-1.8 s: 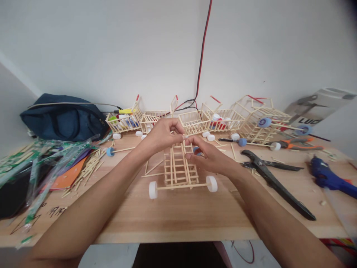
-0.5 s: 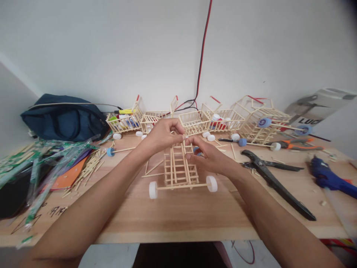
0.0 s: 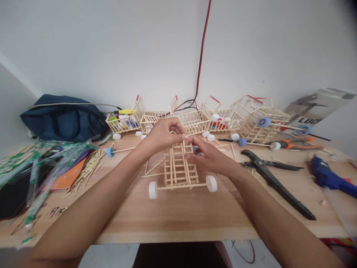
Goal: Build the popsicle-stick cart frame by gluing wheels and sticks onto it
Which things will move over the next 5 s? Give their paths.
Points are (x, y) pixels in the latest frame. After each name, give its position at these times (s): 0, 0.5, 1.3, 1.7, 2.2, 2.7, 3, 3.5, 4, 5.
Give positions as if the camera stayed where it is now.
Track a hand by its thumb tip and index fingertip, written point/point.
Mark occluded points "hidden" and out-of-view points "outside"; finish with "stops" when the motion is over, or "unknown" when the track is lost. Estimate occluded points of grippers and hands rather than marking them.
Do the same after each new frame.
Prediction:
short wooden stick: hidden hidden hidden hidden hidden (144, 137) (143, 137) (142, 135) (133, 145) (129, 143)
left hand: (184, 138)/(184, 135) (184, 136)/(185, 135) (184, 122)/(181, 133) (175, 112)/(177, 124) (151, 124)/(155, 114) (145, 132)/(148, 126) (147, 141)/(147, 127) (148, 138)/(146, 124) (138, 136)/(139, 127) (134, 134)/(135, 122)
right hand: (185, 155)/(185, 148) (185, 155)/(185, 147) (185, 155)/(185, 147) (186, 155)/(185, 146) (200, 135)/(193, 138) (204, 132)/(201, 137) (203, 132)/(201, 137) (202, 133)/(201, 138) (208, 131)/(204, 136) (218, 151)/(217, 154)

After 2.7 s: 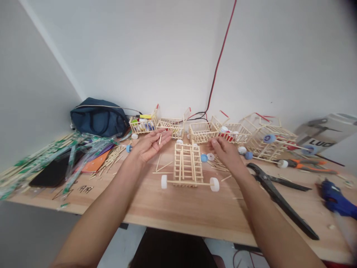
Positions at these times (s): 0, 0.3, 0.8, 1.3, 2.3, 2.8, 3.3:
short wooden stick: (160, 138) (159, 138) (159, 136) (150, 143) (147, 141) hidden hidden
left hand: (162, 134)/(164, 129) (162, 142)/(164, 130) (164, 139)/(163, 128) (155, 136)/(157, 130) (152, 134)/(153, 125) (154, 139)/(154, 129) (145, 132)/(147, 127)
right hand: (212, 140)/(209, 145) (211, 140)/(208, 145) (210, 141)/(208, 146) (215, 140)/(212, 144) (224, 159)/(223, 163) (218, 161)/(220, 164) (225, 155)/(227, 160)

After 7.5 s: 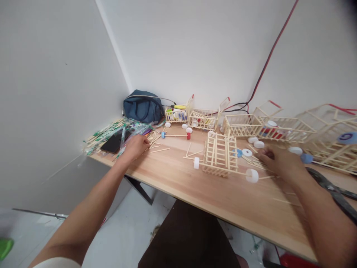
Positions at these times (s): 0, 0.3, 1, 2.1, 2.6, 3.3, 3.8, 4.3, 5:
short wooden stick: hidden hidden hidden (164, 141) (195, 194) (229, 224) (250, 240) (254, 249) (248, 250)
short wooden stick: hidden hidden hidden hidden (274, 141) (261, 228) (250, 232) (257, 244) (253, 248)
left hand: (147, 146)/(149, 147) (147, 143)/(148, 146) (152, 141)/(152, 142) (166, 146)/(159, 149) (196, 204)/(188, 205) (245, 222)/(245, 215) (258, 229)/(253, 208) (262, 237)/(263, 219) (261, 245)/(259, 222)
right hand: (257, 154)/(262, 158) (257, 154)/(263, 157) (257, 154)/(262, 157) (258, 155)/(261, 160) (282, 144)/(275, 149) (262, 223)/(260, 232) (252, 235)/(245, 234) (254, 240)/(254, 255) (250, 248)/(252, 263)

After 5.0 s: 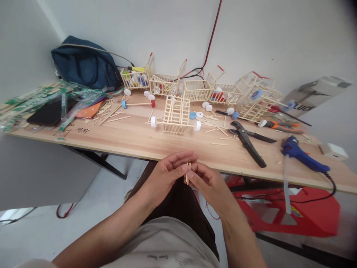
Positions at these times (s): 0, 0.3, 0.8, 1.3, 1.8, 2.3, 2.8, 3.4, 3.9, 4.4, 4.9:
short wooden stick: (185, 173) (184, 174) (184, 169) (184, 164) (185, 166) (184, 167) (183, 163) (183, 162) (157, 148) hidden hidden
short wooden stick: (189, 172) (187, 173) (186, 168) (187, 164) (187, 166) (186, 167) (186, 165) (186, 165) (189, 161) (184, 167) (185, 172)
left hand: (192, 166)/(194, 155) (190, 169)/(189, 171) (185, 161)/(181, 164) (186, 163)/(184, 161) (185, 163)/(186, 160) (186, 163)/(185, 165) (182, 160)/(182, 161) (183, 159)/(182, 161) (154, 145)/(154, 145) (155, 158)/(158, 152) (182, 173)/(185, 177)
right hand: (187, 171)/(188, 181) (184, 173)/(183, 181) (191, 170)/(184, 178) (190, 170)/(187, 176) (190, 172)/(186, 179) (189, 173)/(185, 180) (190, 171)/(185, 177) (191, 172)/(188, 178) (194, 172)/(191, 177) (190, 175)/(189, 184) (189, 176)/(187, 185)

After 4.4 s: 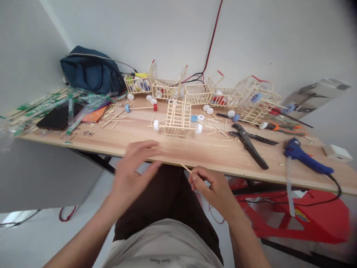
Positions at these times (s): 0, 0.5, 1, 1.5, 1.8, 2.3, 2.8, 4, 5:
black cutting pliers: (248, 142) (248, 142) (248, 142) (245, 140) (246, 138) (278, 125) (278, 153) hidden (220, 190)
short wooden stick: (187, 169) (187, 174) (185, 174) (183, 172) (182, 171) (182, 169) (220, 180) (218, 173) (211, 170)
left hand: (158, 160)/(161, 155) (185, 175)/(187, 179) (188, 175)/(186, 178) (185, 173)/(182, 176) (183, 172)/(179, 175) (182, 170)/(180, 173) (223, 181)/(218, 183) (218, 173)/(214, 177) (211, 171)/(211, 175)
right hand: (193, 177)/(192, 186) (192, 178)/(190, 187) (215, 160)/(212, 157) (244, 146)/(251, 143) (244, 144)/(253, 139) (284, 137)/(282, 136) (280, 178)/(278, 180) unknown

